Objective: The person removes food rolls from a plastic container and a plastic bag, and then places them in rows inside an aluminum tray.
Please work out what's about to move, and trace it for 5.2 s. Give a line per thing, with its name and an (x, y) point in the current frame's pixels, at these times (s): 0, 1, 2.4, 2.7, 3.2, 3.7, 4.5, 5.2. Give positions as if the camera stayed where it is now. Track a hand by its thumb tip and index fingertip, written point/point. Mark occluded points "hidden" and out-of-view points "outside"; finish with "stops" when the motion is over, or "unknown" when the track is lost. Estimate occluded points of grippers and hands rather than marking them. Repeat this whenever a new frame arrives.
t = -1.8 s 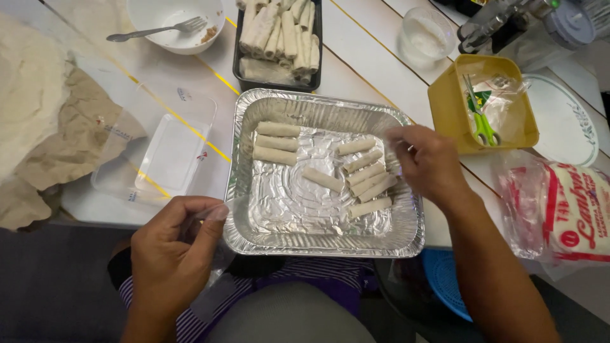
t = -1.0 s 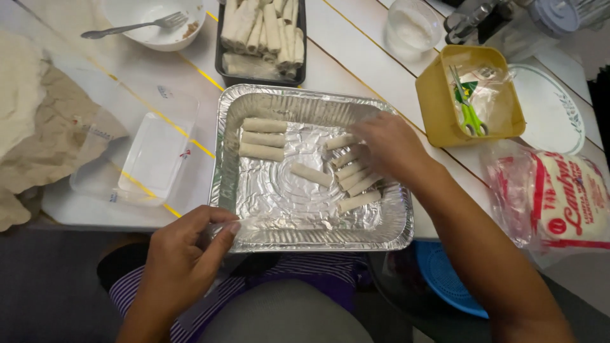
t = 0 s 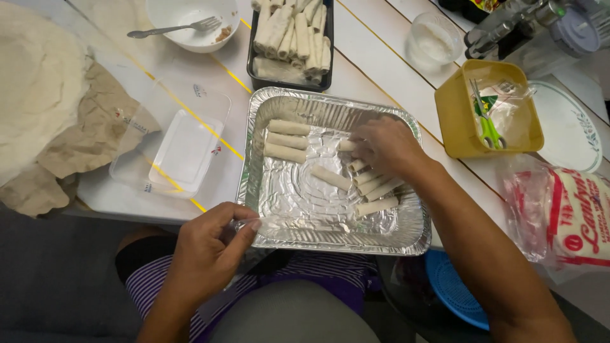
clear plastic bag: (244, 253) (236, 262) (243, 268) (247, 270) (247, 274) (249, 276) (246, 273) (251, 270)
white spring roll: (353, 146) (284, 166) (290, 166) stops
white spring roll: (331, 178) (331, 178) (331, 178) (327, 175) (315, 191) (279, 176) (287, 176) (287, 176)
right hand: (356, 150)/(353, 145) (286, 184)/(292, 148) (355, 165)/(346, 146) (331, 191)/(330, 170) (321, 199)/(319, 191) (289, 179)/(286, 175) (345, 148)/(344, 123) (397, 152)/(383, 133)

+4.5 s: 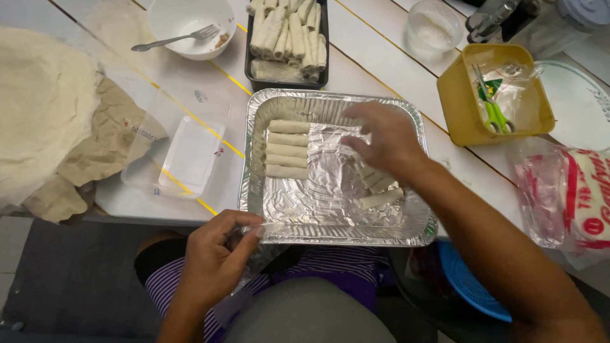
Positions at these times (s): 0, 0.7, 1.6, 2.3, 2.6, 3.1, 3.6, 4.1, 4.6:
white spring roll: (369, 149) (369, 149) (358, 149) (337, 133) stops
white spring roll: (374, 168) (374, 168) (374, 168) (374, 168) (374, 168) (374, 170) (372, 171) (331, 145) (344, 146)
white spring roll: (379, 176) (379, 176) (379, 176) (379, 176) (379, 176) (379, 176) (374, 181) (338, 160) (340, 157)
right hand: (342, 142)/(341, 117) (397, 143)/(383, 125) (355, 152)/(364, 151) (336, 134)/(341, 132) (378, 146)/(372, 133) (387, 172)/(362, 167) (376, 177)/(374, 170) (329, 146)/(336, 144) (339, 158)/(340, 144)

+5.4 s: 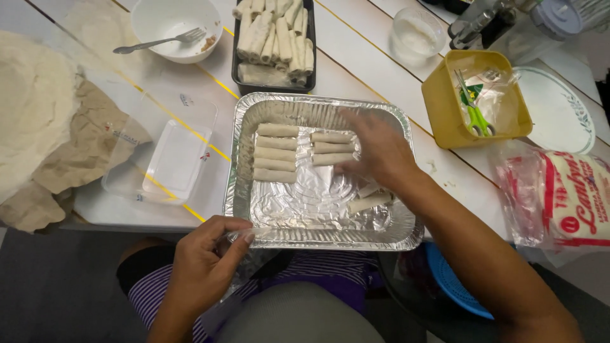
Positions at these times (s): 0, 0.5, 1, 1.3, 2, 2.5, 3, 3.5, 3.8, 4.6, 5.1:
white spring roll: (333, 159) (333, 159) (333, 160) (333, 159) (330, 160) (330, 160) (318, 157) (328, 160) stops
white spring roll: (369, 190) (369, 190) hidden hidden hidden hidden hidden (371, 190) (369, 189) (321, 168) (324, 168)
right hand: (338, 171)/(340, 110) (330, 167)/(342, 119) (329, 167)/(342, 122) (325, 168)/(341, 124) (335, 168)/(342, 128) (336, 166)/(343, 134) (318, 166)/(309, 155) (376, 187)/(364, 178) (374, 190)/(373, 190) (323, 169)/(329, 166) (364, 210)/(358, 200)

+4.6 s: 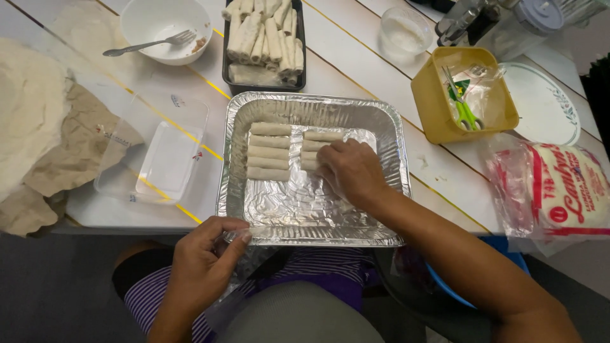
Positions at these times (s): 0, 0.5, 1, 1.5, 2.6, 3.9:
clear plastic bag: (238, 265) (239, 265) (241, 266) (238, 265) (234, 263) (226, 260)
white spring roll: (356, 201) (355, 202) (325, 183) (313, 174) stops
left hand: (246, 235)/(249, 231) (247, 235)/(249, 231) (249, 238)/(251, 232) (247, 237)/(249, 232) (238, 234)/(241, 228) (233, 221)/(230, 219)
right hand: (316, 166)/(322, 163) (358, 205)/(352, 196) (327, 189)/(326, 181) (317, 184)/(322, 168) (438, 141)/(440, 136) (345, 133)/(336, 126)

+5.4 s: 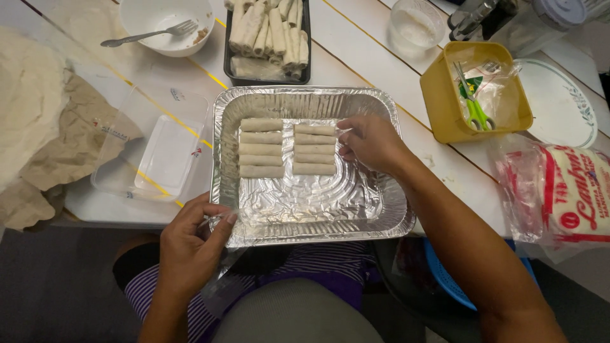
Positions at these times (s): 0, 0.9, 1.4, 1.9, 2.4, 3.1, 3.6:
clear plastic bag: (221, 259) (201, 265) (195, 265) (198, 260) (200, 262) (199, 263) (205, 262)
white spring roll: (314, 169) (308, 169) (310, 168) (310, 168) (310, 168) (306, 173) (277, 190)
left hand: (231, 218)/(229, 215) (206, 228)/(205, 227) (202, 227)/(201, 226) (203, 226)/(201, 225) (203, 226)/(201, 225) (203, 227)/(201, 226) (210, 230)/(210, 228)
right hand: (340, 135)/(337, 128) (311, 191)/(299, 171) (318, 171)/(305, 141) (373, 134)/(368, 109) (343, 157)/(336, 141) (317, 181)/(318, 172) (290, 191)/(294, 188)

